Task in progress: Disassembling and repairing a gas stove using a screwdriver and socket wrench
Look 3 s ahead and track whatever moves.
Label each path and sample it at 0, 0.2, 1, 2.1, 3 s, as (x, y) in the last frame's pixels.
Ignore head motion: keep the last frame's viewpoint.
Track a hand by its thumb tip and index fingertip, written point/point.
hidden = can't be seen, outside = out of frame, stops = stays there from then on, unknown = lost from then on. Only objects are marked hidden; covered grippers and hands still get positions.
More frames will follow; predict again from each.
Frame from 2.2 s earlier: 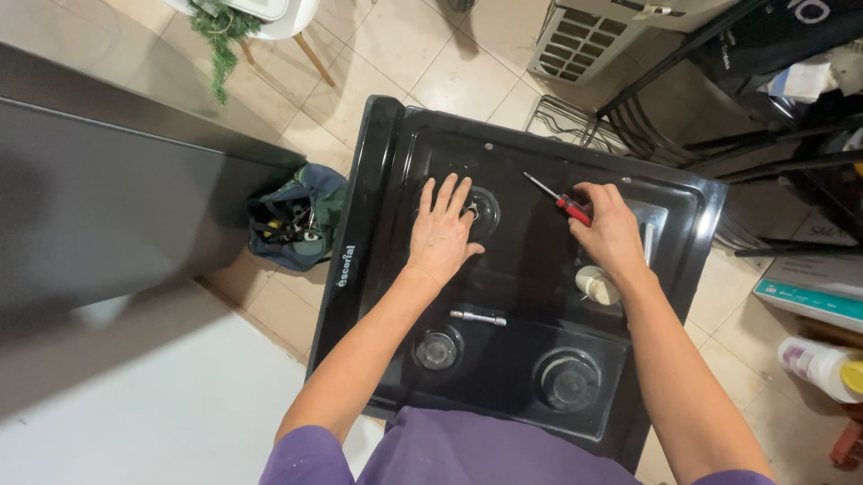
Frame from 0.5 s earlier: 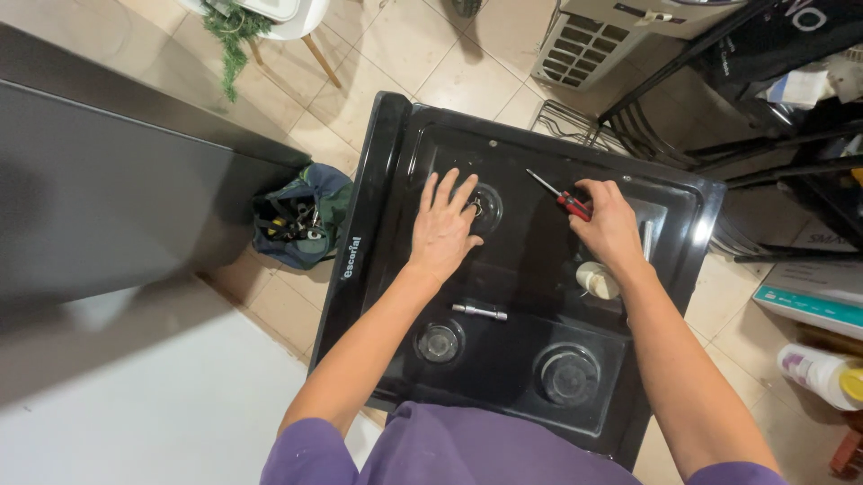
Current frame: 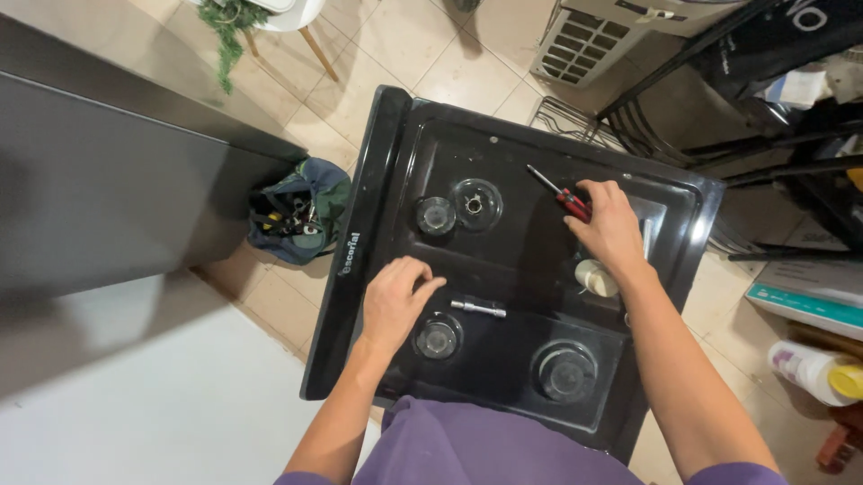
left hand: (447, 280)/(430, 281) (466, 270)/(454, 247) (475, 235)/(469, 209) (481, 251)/(471, 212) (241, 303)/(243, 301)
right hand: (569, 225)/(580, 188) (560, 227)/(579, 191) (562, 273)/(581, 243) (535, 287)/(547, 261) (371, 282)/(371, 257)

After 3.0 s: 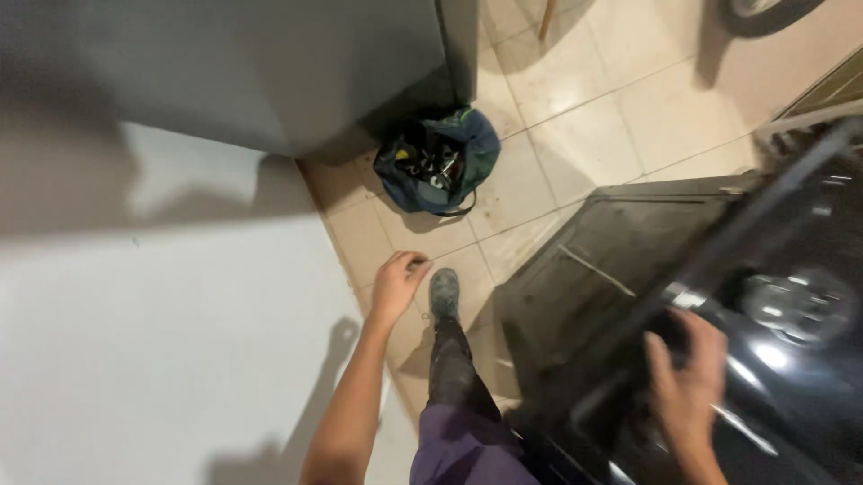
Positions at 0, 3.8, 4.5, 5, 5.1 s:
left hand: (431, 262)/(427, 258) (460, 207)/(459, 201) (460, 199)/(453, 199) (425, 173)/(423, 179) (417, 173)/(413, 179)

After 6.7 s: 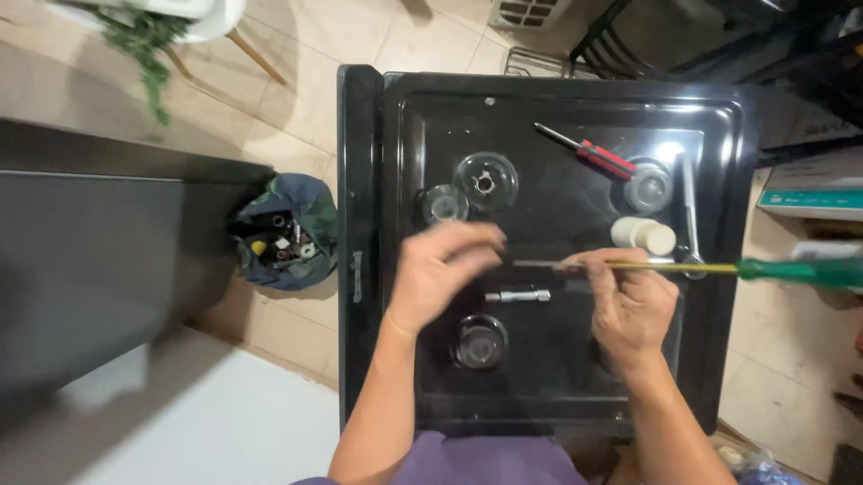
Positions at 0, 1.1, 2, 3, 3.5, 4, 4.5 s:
long green-handled screwdriver: (701, 267) (583, 195) (582, 217) (571, 221) (582, 217) (669, 274) (713, 315)
left hand: (495, 256)/(499, 239) (432, 114)/(434, 105) (433, 117)/(436, 106) (435, 117)/(437, 106) (446, 123)/(441, 110) (564, 178)/(567, 163) (578, 206)/(577, 205)
right hand: (590, 251)/(578, 261) (513, 171)/(515, 177) (516, 189)/(516, 193) (507, 188)/(509, 191) (529, 195)/(529, 193) (611, 229)/(608, 224) (642, 281)/(629, 285)

